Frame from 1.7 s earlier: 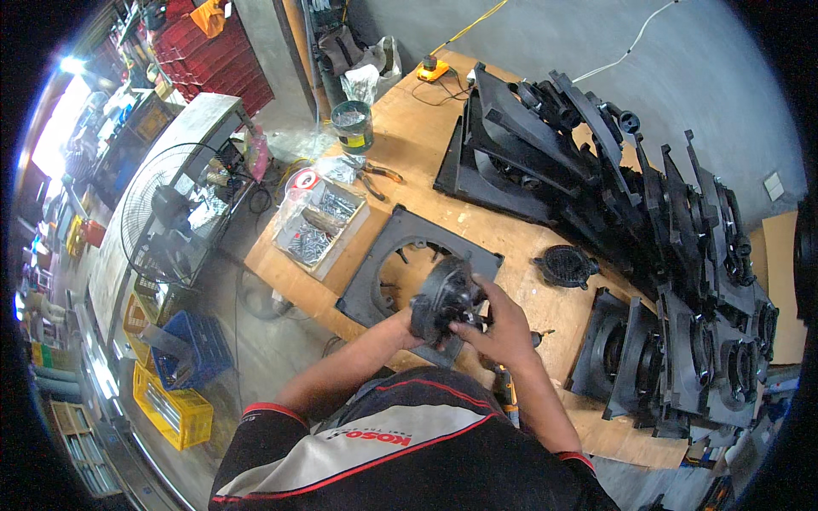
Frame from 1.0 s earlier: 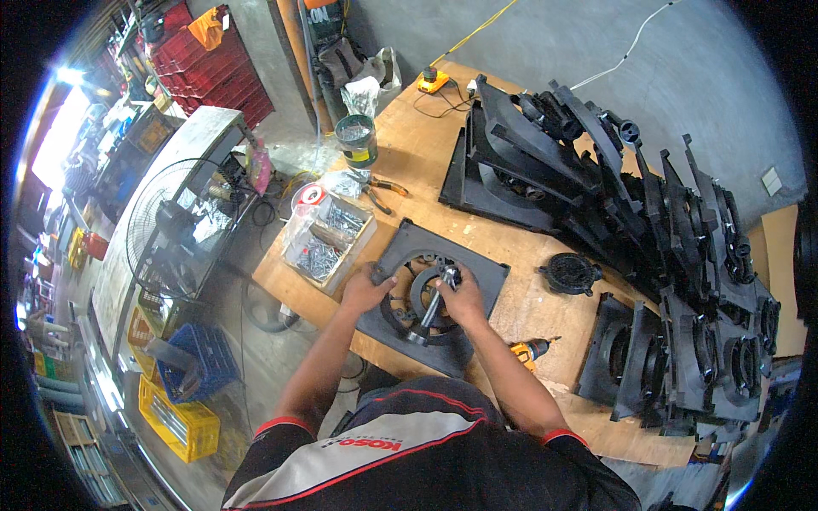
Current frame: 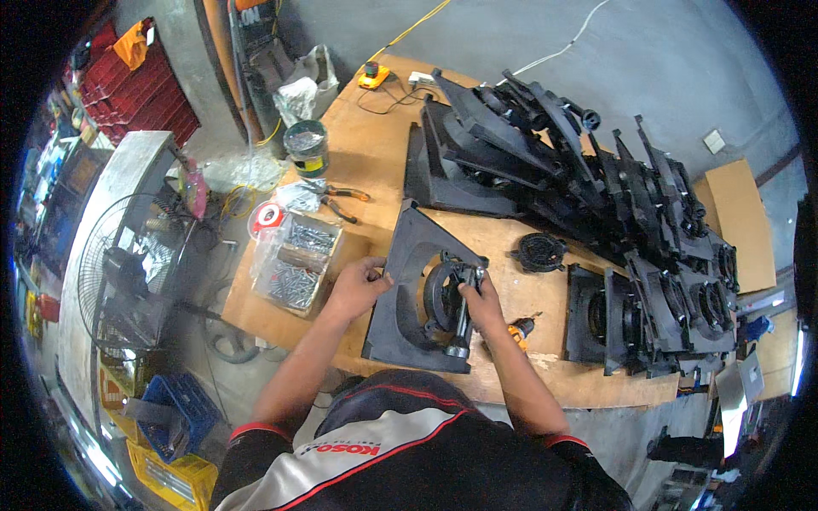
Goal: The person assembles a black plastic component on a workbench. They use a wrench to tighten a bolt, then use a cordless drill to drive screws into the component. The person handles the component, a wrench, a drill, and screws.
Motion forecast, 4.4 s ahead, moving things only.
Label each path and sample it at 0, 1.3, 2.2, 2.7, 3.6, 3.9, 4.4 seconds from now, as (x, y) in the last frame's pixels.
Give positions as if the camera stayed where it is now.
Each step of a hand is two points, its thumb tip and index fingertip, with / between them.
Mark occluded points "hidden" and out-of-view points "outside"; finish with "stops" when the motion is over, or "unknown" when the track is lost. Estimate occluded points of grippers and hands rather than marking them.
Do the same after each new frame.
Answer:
round black burner with pipe: (449, 296) (474, 300) (412, 303) (409, 301) (421, 297) stops
square black stove frame: (424, 291) (477, 300) (414, 304) (410, 306) (428, 307) stops
left hand: (392, 280)/(385, 265) (444, 320)/(440, 306) (387, 334)/(380, 323) (386, 333)/(374, 320) (438, 343)/(413, 344) (377, 298)/(354, 290) (385, 286)/(375, 275)
right hand: (460, 288)/(470, 265) (497, 286)/(477, 288) (472, 275)/(459, 280) (488, 325)/(489, 315) (480, 233)/(476, 232) (479, 284)/(474, 282) (486, 292)/(481, 293)

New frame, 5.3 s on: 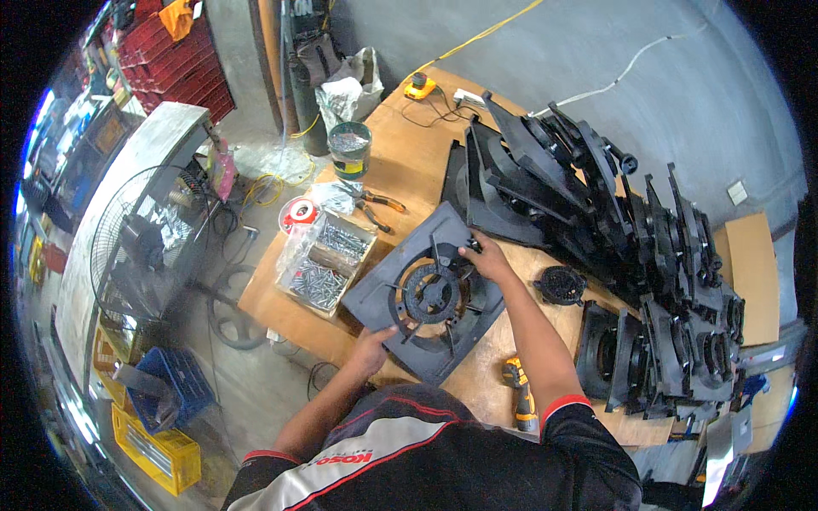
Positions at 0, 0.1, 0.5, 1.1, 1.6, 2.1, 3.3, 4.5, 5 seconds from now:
silver bolt: hidden hidden hidden hidden hidden (509, 314) (405, 325) (420, 336) (445, 330)
left hand: (393, 327)/(396, 315) (395, 340)/(396, 328) (398, 352)/(396, 340) (401, 357)/(392, 355) (305, 279)/(311, 269) (307, 279)/(306, 281) (376, 305)/(369, 298) (312, 296)/(317, 288) (323, 302)/(322, 301)
right hand: (458, 250)/(469, 231) (450, 246)/(456, 224) (443, 234)/(443, 220) (467, 235)/(467, 225) (511, 301)/(520, 290) (502, 324)/(511, 310) (408, 332)/(413, 325) (426, 337)/(426, 332) (444, 334)/(442, 329)

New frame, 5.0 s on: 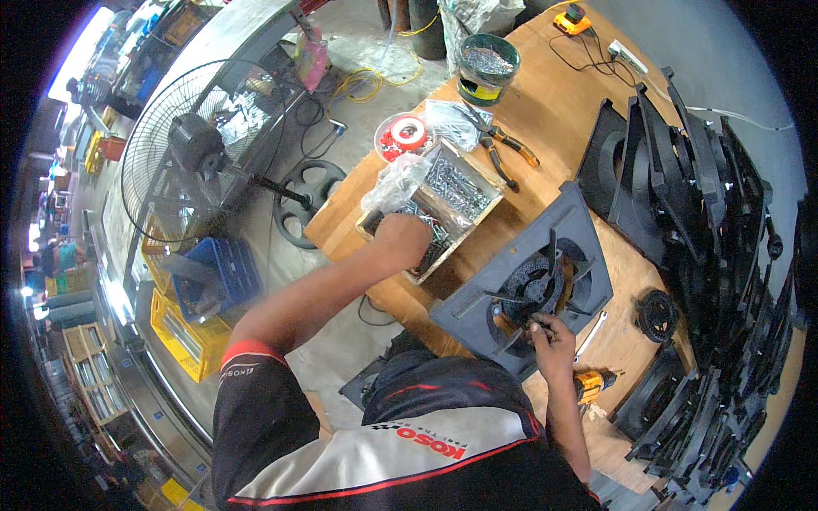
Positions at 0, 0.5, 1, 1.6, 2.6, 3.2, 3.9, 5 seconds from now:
silver bolt: (536, 322) (543, 323) (550, 326) (547, 323) (542, 324) (493, 333) (579, 275) (570, 293)
left hand: (411, 247)/(409, 244) (398, 242)/(398, 236) (400, 221)/(401, 220) (393, 209)/(406, 197) (403, 226)/(393, 220) (484, 347)/(489, 329) (388, 209)/(393, 207) (376, 209)/(382, 195)
right hand: (533, 326)/(532, 319) (536, 326)/(537, 319) (542, 328)/(544, 320) (542, 326)/(545, 317) (538, 328)/(540, 320) (491, 348)/(498, 327) (582, 291)/(585, 279) (574, 307)/(577, 296)

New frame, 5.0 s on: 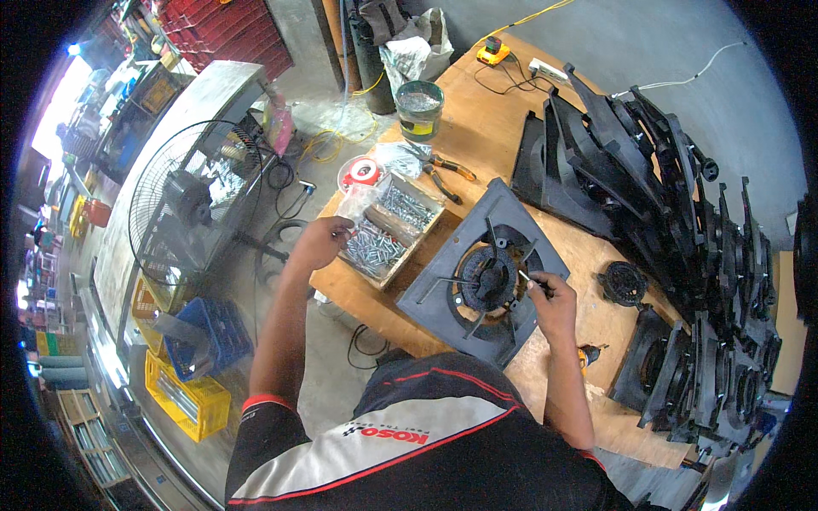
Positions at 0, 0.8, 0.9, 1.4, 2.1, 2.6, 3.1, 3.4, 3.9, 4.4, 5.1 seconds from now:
silver bolt: (524, 276) (529, 286) (530, 287) (528, 282) (520, 272) (525, 271) (520, 251) (505, 242) (501, 244) (496, 240) (491, 241)
left hand: (344, 236)/(349, 225) (351, 236)/(355, 229) (352, 236)/(357, 230) (362, 238)/(361, 240) (378, 252)/(372, 241) (379, 245)/(367, 244) (382, 261)/(374, 248) (377, 261)/(373, 250) (428, 251)/(428, 240) (451, 257)/(453, 249) (450, 255)/(450, 248)
right hand: (531, 287)/(532, 277) (535, 296)/(535, 287) (535, 296)/(536, 287) (533, 291)/(533, 283) (526, 281)/(527, 273) (531, 279)/(532, 270) (523, 258)/(524, 250) (511, 245)/(512, 238) (502, 248)/(502, 238) (495, 241)/(496, 233) (495, 241)/(499, 237)

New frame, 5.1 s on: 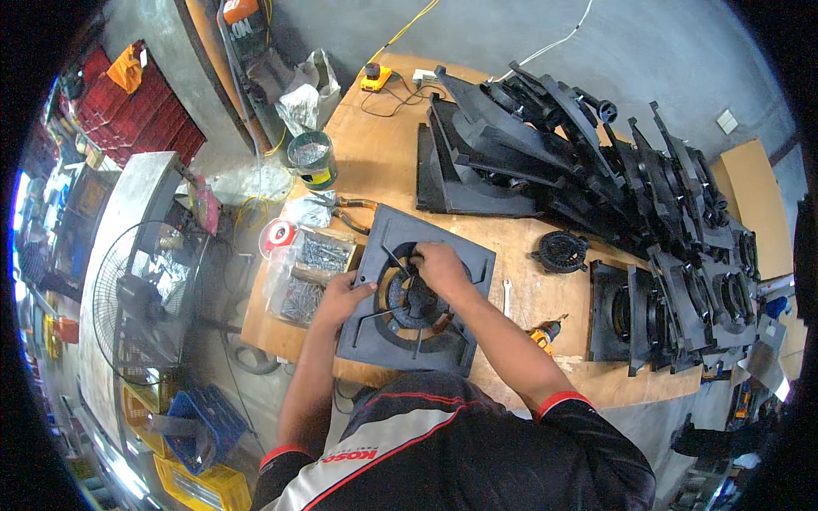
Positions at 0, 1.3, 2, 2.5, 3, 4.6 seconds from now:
yellow and black cordless drill: (543, 336) (543, 336) (543, 336) (543, 336) (536, 346) (450, 355)
silver bolt: hidden (452, 317) (443, 301) (445, 311) (445, 311) hidden
left hand: (374, 287)/(374, 280) (435, 366)/(424, 324) outside (293, 302)/(287, 294) (321, 255)/(315, 253) (370, 359)/(366, 353)
right hand: (415, 259)/(418, 254) (454, 327)/(455, 314) (448, 306)/(451, 301) (525, 329)/(527, 324) (529, 373)/(547, 341) (467, 384)/(461, 361)

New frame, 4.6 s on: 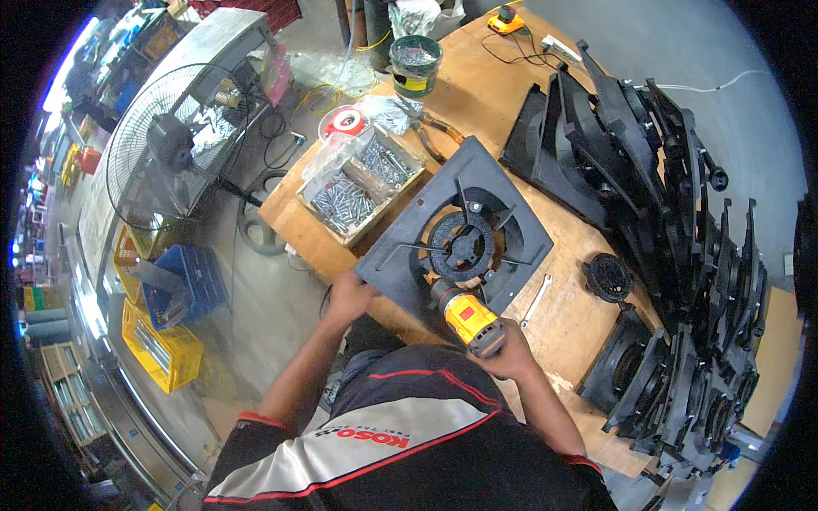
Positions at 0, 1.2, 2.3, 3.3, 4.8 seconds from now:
yellow and black cordless drill: (470, 319) (458, 293) (447, 301) (456, 296) (444, 295)
left hand: (381, 282)/(379, 275) (416, 270)/(418, 253) (414, 254)/(423, 251) (416, 279)/(415, 256) (422, 273)/(421, 253)
right hand: (466, 354)/(471, 328) (463, 349)/(469, 317) (463, 343)/(471, 313) (466, 337)/(477, 311) (476, 339)/(475, 289)

